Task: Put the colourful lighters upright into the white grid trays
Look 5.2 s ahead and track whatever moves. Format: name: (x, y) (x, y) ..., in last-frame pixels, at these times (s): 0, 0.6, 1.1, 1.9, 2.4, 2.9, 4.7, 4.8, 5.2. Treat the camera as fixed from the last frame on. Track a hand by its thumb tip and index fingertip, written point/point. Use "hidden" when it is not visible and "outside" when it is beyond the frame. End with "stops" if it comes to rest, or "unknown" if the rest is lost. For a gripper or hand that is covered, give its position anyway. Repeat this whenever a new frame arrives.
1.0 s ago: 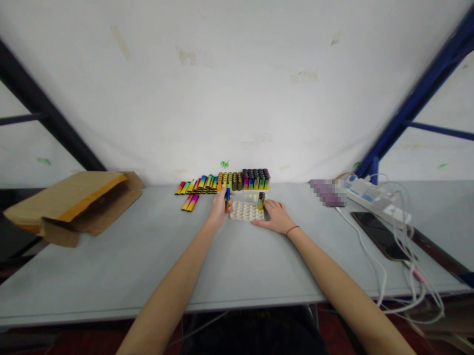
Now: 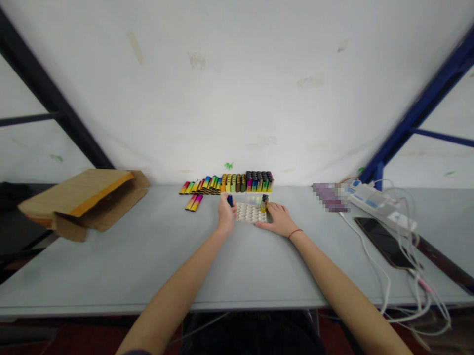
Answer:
blue and yellow lighter: (230, 201) (245, 199) (262, 208) stops
magenta and yellow lighter: (197, 202) (197, 202) (197, 202) hidden hidden (212, 195) hidden hidden (259, 204)
left hand: (226, 192)/(232, 203) (250, 198)/(251, 200) (264, 210)/(267, 206) (215, 196)/(214, 190) (202, 200)/(203, 198) (215, 196)/(212, 193) unknown

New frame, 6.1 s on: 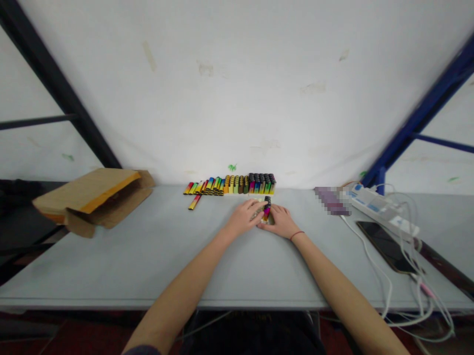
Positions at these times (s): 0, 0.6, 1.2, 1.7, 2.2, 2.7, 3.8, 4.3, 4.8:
red and yellow lighter: (194, 202) (203, 199) (226, 196) (226, 200) (245, 206) (266, 214) stops
left hand: (262, 212)/(267, 203) (207, 197)/(205, 199) (223, 183)/(228, 196) (223, 193)/(227, 198) unknown

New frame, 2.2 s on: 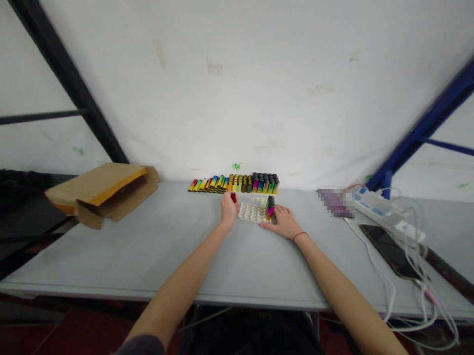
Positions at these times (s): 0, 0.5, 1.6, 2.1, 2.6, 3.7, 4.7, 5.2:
red and yellow lighter: (248, 205) (269, 213) stops
red and yellow lighter: (193, 184) (193, 184) hidden (191, 182) (185, 185) (182, 202) (189, 199) (225, 195)
red and yellow lighter: hidden hidden hidden (206, 185) (205, 187) hidden (226, 205) hidden
green and yellow lighter: (198, 184) (198, 184) hidden hidden hidden hidden (205, 204) (205, 204)

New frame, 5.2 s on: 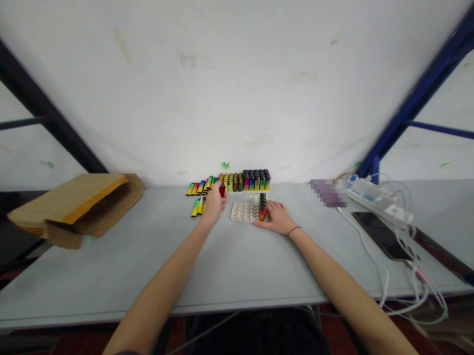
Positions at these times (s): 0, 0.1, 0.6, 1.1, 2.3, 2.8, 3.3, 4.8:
red and yellow lighter: (215, 197) (224, 195) (221, 201) (227, 199) (256, 201) stops

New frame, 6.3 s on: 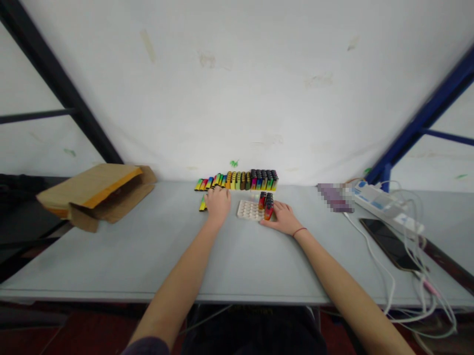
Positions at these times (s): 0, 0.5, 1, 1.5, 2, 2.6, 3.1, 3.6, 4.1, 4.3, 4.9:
silver and yellow lighter: (224, 199) (229, 195) (237, 198) (238, 201) (237, 200) (239, 192) (256, 202) (260, 204) (264, 202) stops
silver and yellow lighter: (214, 202) (214, 202) (214, 202) (214, 202) (214, 202) (214, 202) (214, 202) (214, 202) (214, 202) (218, 199) (228, 191)
left hand: (230, 193)/(229, 193) (232, 196)/(232, 196) (238, 184)/(242, 191) (239, 188)/(240, 192) (236, 187)/(238, 191) (246, 189)/(245, 191) (263, 205)/(265, 199) (260, 203)/(262, 198) (248, 196)/(250, 190) (221, 196)/(222, 195) (232, 193)/(232, 190)

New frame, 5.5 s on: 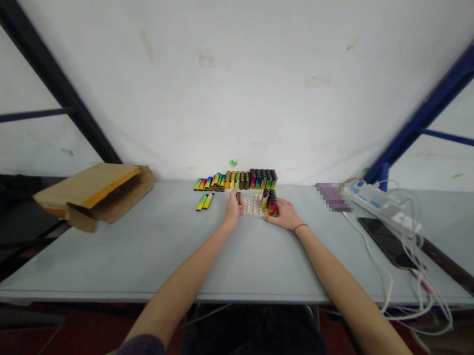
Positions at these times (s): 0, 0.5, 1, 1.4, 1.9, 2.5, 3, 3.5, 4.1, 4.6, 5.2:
silver and yellow lighter: (238, 198) (237, 199) (235, 198) (237, 198) (261, 202) (263, 204) stops
silver and yellow lighter: (208, 201) (208, 201) (208, 201) (208, 201) (208, 201) (208, 201) (215, 196) (226, 197) (241, 199) (240, 199) (246, 199)
left hand: (236, 186)/(239, 201) (234, 192)/(237, 202) (232, 191)/(235, 201) (234, 188)/(241, 197) (264, 202)/(267, 199) (256, 200)/(258, 193) (215, 198)/(217, 199) unknown

